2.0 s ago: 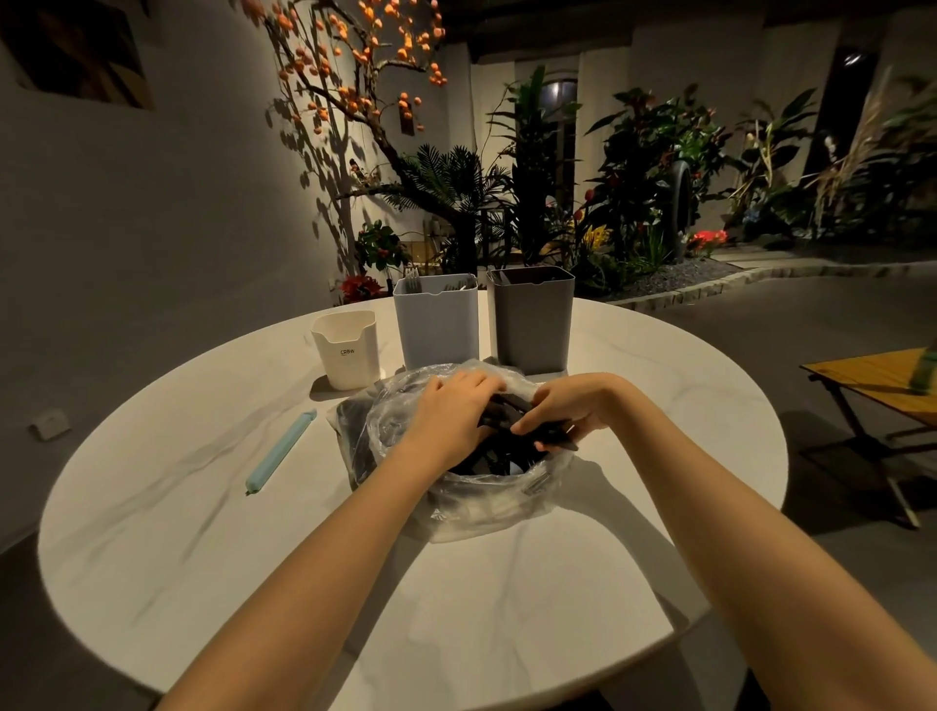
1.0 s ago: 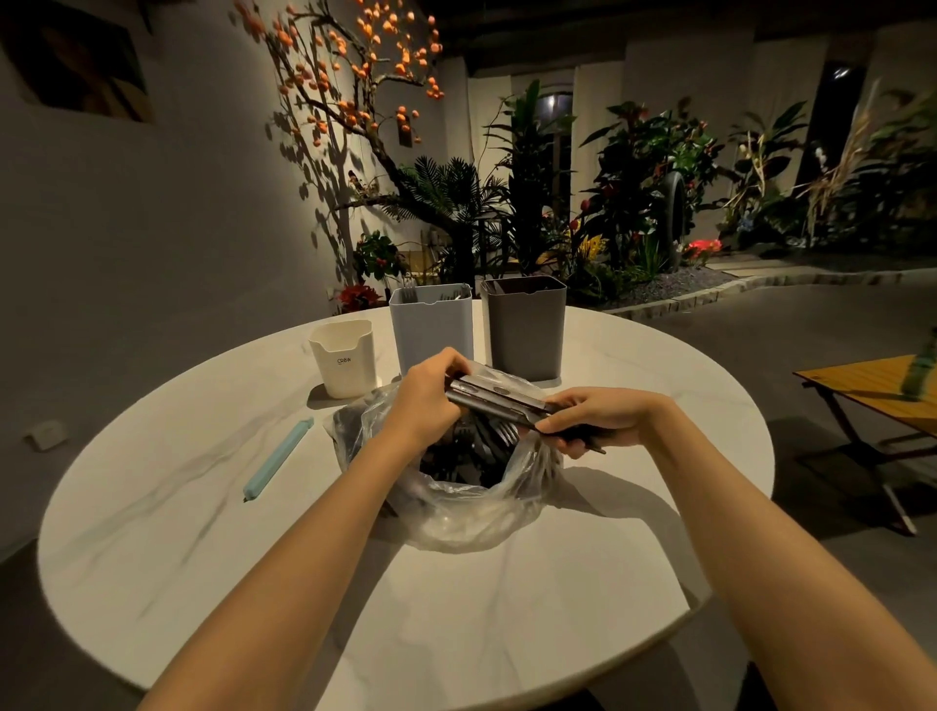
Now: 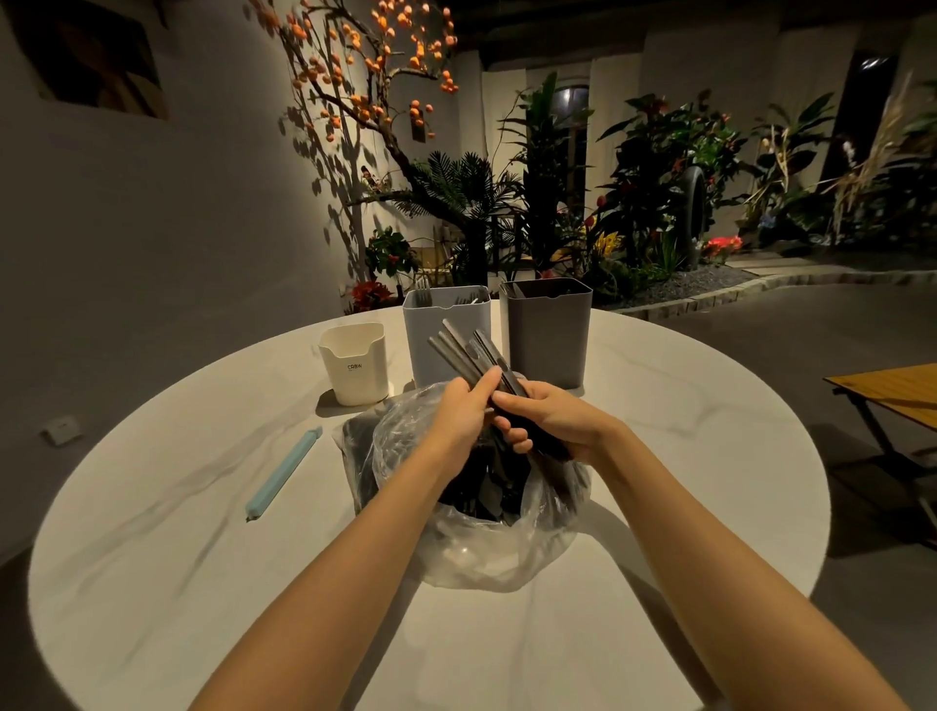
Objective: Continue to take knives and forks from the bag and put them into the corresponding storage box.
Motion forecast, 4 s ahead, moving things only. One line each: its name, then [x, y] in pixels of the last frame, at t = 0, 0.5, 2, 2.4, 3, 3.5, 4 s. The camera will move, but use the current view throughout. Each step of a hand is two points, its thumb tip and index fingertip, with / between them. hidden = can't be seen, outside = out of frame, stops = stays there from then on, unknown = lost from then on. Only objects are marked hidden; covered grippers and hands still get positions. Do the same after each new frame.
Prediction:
first bunch of metal knives: [501, 393] [495, 392] [476, 388] [489, 375] [488, 401] [487, 402] [479, 395]
first bunch of metal forks: hidden hidden hidden hidden [516, 374] [521, 395] [525, 398]
left hand: [499, 370]/[515, 393] [476, 374]/[438, 346] [455, 400]/[454, 391] [501, 384]/[502, 409] [512, 394]/[528, 408] [501, 400]/[514, 405] [485, 384]/[496, 399]
right hand: [490, 394]/[481, 404] [502, 407]/[495, 420] [529, 399]/[518, 398] [519, 387]/[497, 395] [510, 379]/[506, 399] [512, 385]/[512, 411] [524, 373]/[523, 391]

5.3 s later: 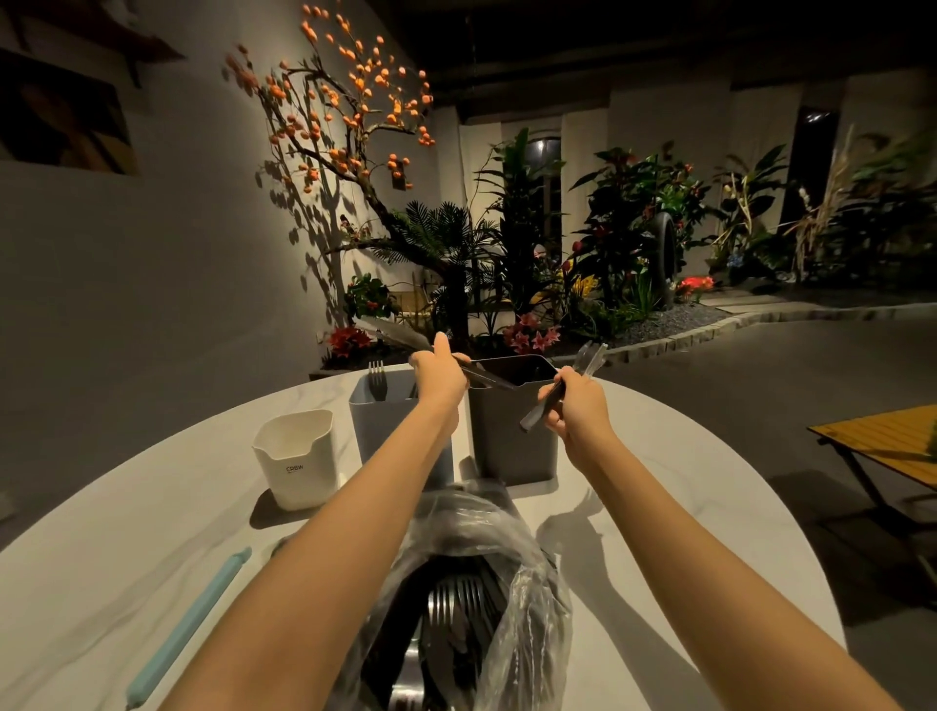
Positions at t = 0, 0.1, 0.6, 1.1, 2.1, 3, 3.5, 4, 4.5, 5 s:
first bunch of metal knives: [436, 353] [434, 346] [463, 330] [453, 314] hidden hidden hidden hidden hidden hidden
first bunch of metal forks: [559, 390] [563, 387] [548, 399] [550, 399] [473, 378] [422, 385] hidden hidden hidden hidden
small clear plastic fork: [594, 365] [597, 363] [579, 372] [581, 374] [503, 365] [452, 376] [371, 396] [317, 397] [292, 394] hidden
left hand: [438, 337]/[440, 350] [434, 329]/[435, 339] [481, 343]/[481, 355] [459, 320]/[465, 325] [476, 332]/[481, 353] [407, 332]/[415, 360] [358, 371]/[355, 377] [314, 401]/[320, 401] [284, 397]/[285, 386] [291, 393]/[305, 408]
right hand: [565, 373]/[551, 382] [568, 373]/[553, 379] [552, 380]/[540, 387] [556, 381]/[542, 386] [475, 361]/[453, 397] [426, 403]/[417, 404] [381, 402]/[378, 388] [319, 378]/[327, 378] [345, 405]/[324, 418] [346, 391]/[330, 410]

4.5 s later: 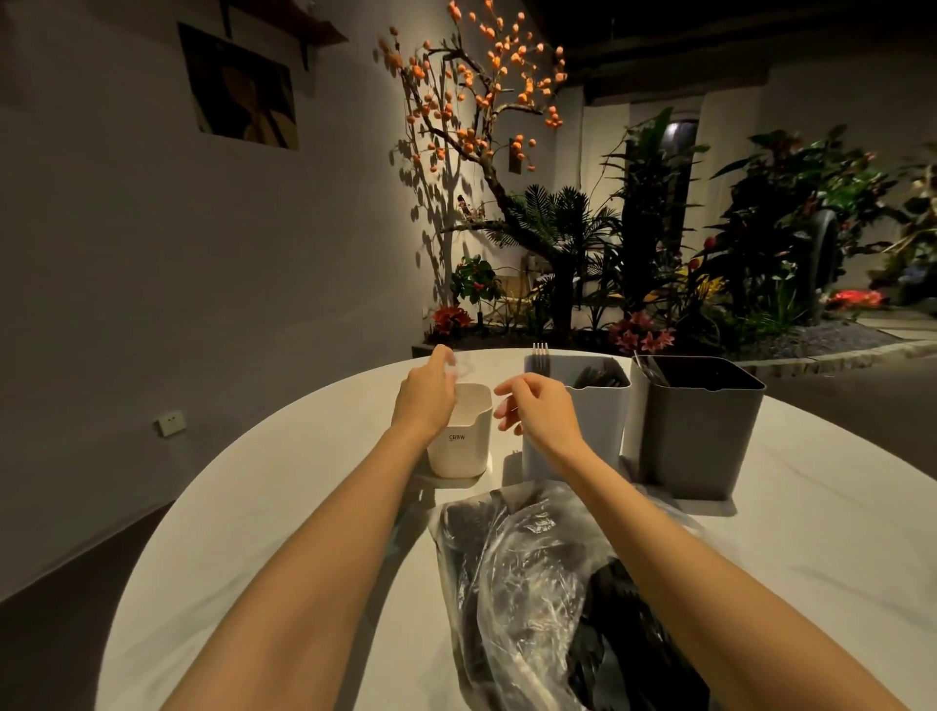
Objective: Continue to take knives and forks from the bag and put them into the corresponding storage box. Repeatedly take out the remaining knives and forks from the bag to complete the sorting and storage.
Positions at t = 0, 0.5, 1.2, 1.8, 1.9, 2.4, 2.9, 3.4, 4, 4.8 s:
clear plastic cutlery bag: [571, 604] [571, 604] [571, 604] [576, 583] [575, 582] [580, 587] stops
second bunch of metal knives: hidden hidden hidden hidden hidden hidden hidden [645, 604] [672, 609] [686, 627]
left hand: [453, 369]/[454, 358] [468, 366]/[477, 382] [574, 427]/[580, 483] [594, 519]/[593, 573] [582, 519]/[580, 566] [567, 519]/[567, 552] [575, 533]/[572, 559] [602, 557]/[591, 570] [616, 580]/[598, 536] [536, 536]/[564, 525]
right hand: [519, 386]/[497, 396] [527, 372]/[508, 389] [611, 428]/[595, 459] [630, 543]/[638, 568] [616, 543]/[646, 588] [567, 601]/[602, 603] [600, 608]/[604, 602] [615, 592]/[622, 597] [672, 606]/[685, 633] [733, 652]/[715, 651]

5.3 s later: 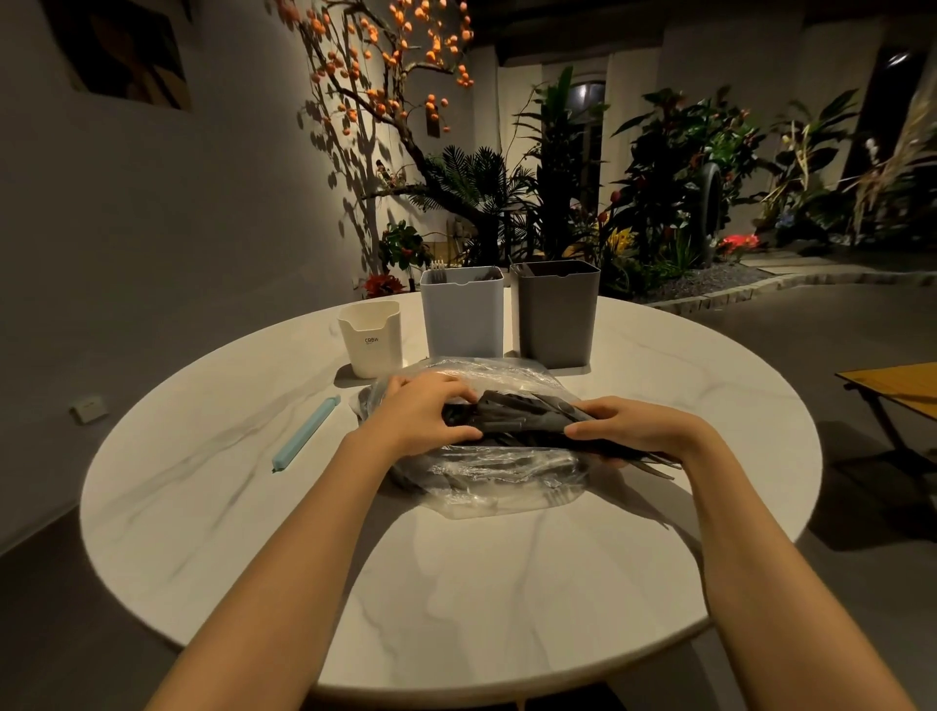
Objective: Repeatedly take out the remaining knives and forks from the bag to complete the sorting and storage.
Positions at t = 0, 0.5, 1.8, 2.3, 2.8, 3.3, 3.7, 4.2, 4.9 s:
second bunch of metal knives: [542, 422] [559, 422] [540, 379] [525, 364] [521, 336] [499, 358] [475, 349] [474, 355] [459, 332]
second bunch of metal forks: hidden hidden [594, 384] [581, 366] [571, 345] [566, 359] [581, 340] [573, 342] [523, 280]
left hand: [483, 425]/[480, 398] [481, 424]/[482, 388] [479, 317]/[471, 353] [473, 305]/[471, 337] [461, 349]/[484, 299] [470, 363]/[477, 357] [464, 354]/[457, 352] [490, 361]/[487, 382] [476, 337]/[488, 345]
right hand: [561, 428]/[556, 433] [578, 427]/[570, 432] [547, 393]/[549, 411] [537, 384]/[540, 393] [528, 355]/[520, 360] [522, 350]/[510, 370] [547, 323]/[528, 336] [551, 311]/[537, 334] [512, 267]/[500, 257]

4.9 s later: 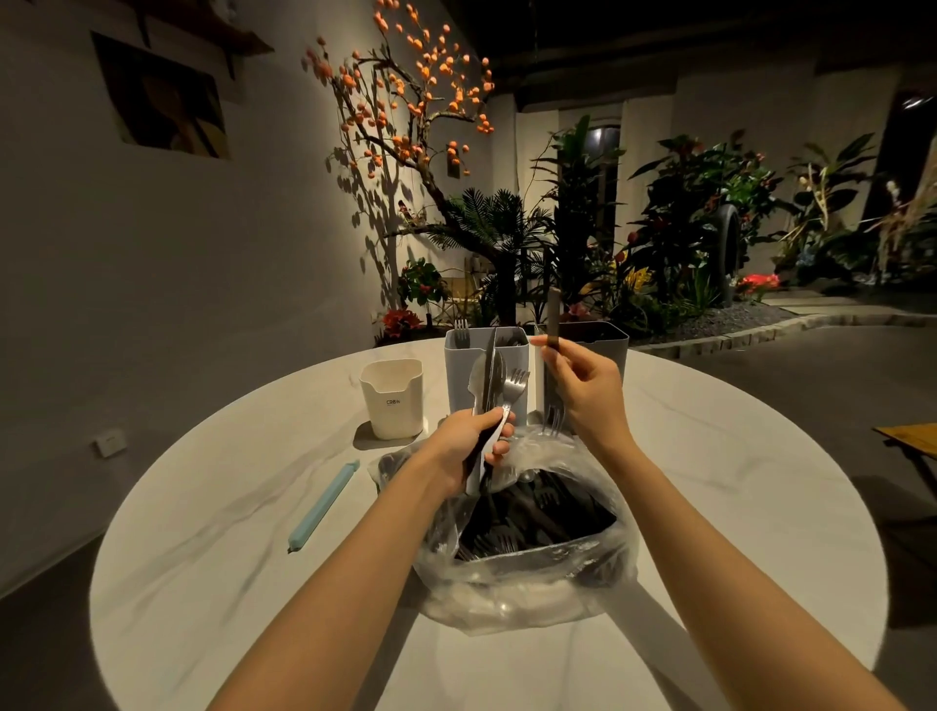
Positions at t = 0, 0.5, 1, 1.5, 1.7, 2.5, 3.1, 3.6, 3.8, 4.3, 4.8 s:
second bunch of metal knives: [485, 406] [483, 407] [486, 411] [498, 428] [497, 431] [506, 458] [519, 435] [536, 371] [530, 343] [552, 339] [557, 345]
second bunch of metal forks: [553, 359] [543, 368] [524, 389] [553, 407] [560, 414] [562, 415] [561, 404] [595, 377] [599, 386] [599, 404] [603, 406]
left hand: [503, 411]/[515, 421] [502, 412]/[513, 421] [504, 406]/[512, 419] [513, 426]/[513, 428] [511, 435]/[512, 432] [518, 438]/[537, 435] [530, 415]/[545, 428] [535, 350]/[553, 374] [530, 324]/[546, 347] [556, 328]/[574, 343] [574, 347]/[579, 355]
right hand: [543, 346]/[530, 335] [535, 372]/[522, 353] [523, 405]/[529, 392] [534, 411]/[529, 419] [551, 414]/[547, 419] [537, 401]/[532, 415] [529, 382]/[534, 415] [577, 371]/[557, 364] [572, 376]/[569, 384] [593, 377]/[572, 376] [591, 386]/[582, 379]

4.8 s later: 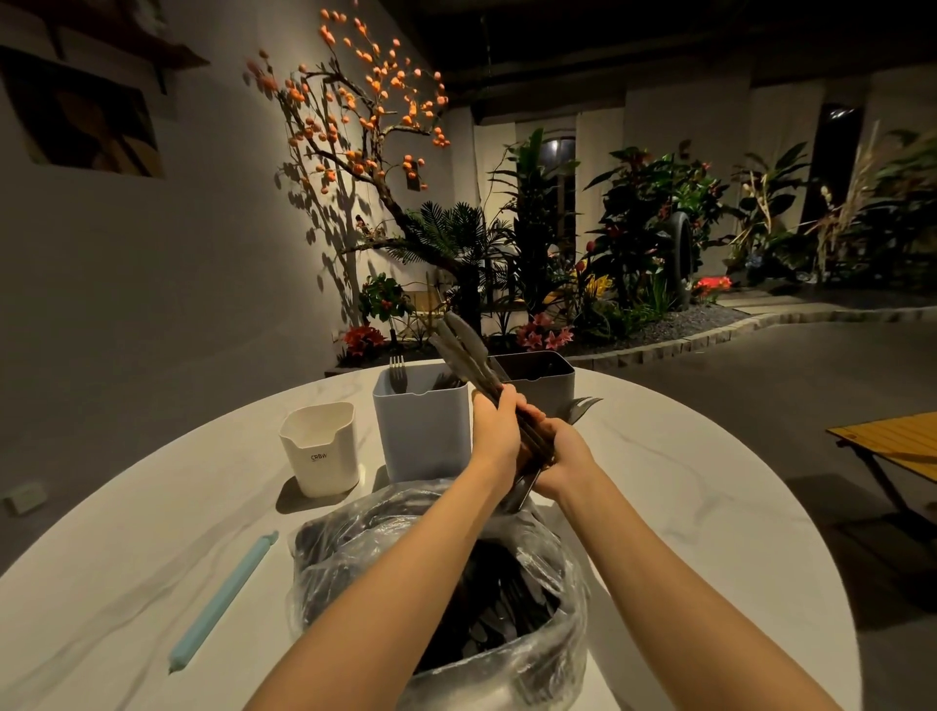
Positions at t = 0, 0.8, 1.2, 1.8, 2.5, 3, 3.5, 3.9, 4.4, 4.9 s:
second bunch of metal knives: [495, 387] [453, 331] [495, 327] [504, 364] hidden hidden hidden hidden hidden hidden
second bunch of metal forks: [549, 452] [563, 387] [556, 391] [558, 394] [509, 345] [448, 380] hidden hidden hidden hidden
left hand: [513, 389]/[519, 397] [472, 326]/[483, 336] [509, 341]/[492, 337] [523, 363]/[497, 339] [418, 370]/[434, 360] [411, 385]/[432, 376] [421, 374]/[438, 384] [407, 426]/[430, 451] [399, 493]/[423, 518] [396, 521]/[414, 539]
right hand: [535, 429]/[524, 423] [559, 374]/[540, 393] [555, 375]/[534, 396] [563, 367]/[538, 394] [491, 332]/[479, 354] [457, 354]/[463, 353] [449, 378]/[449, 382] [429, 431]/[435, 445] [443, 502]/[454, 548] [428, 579]/[484, 587]

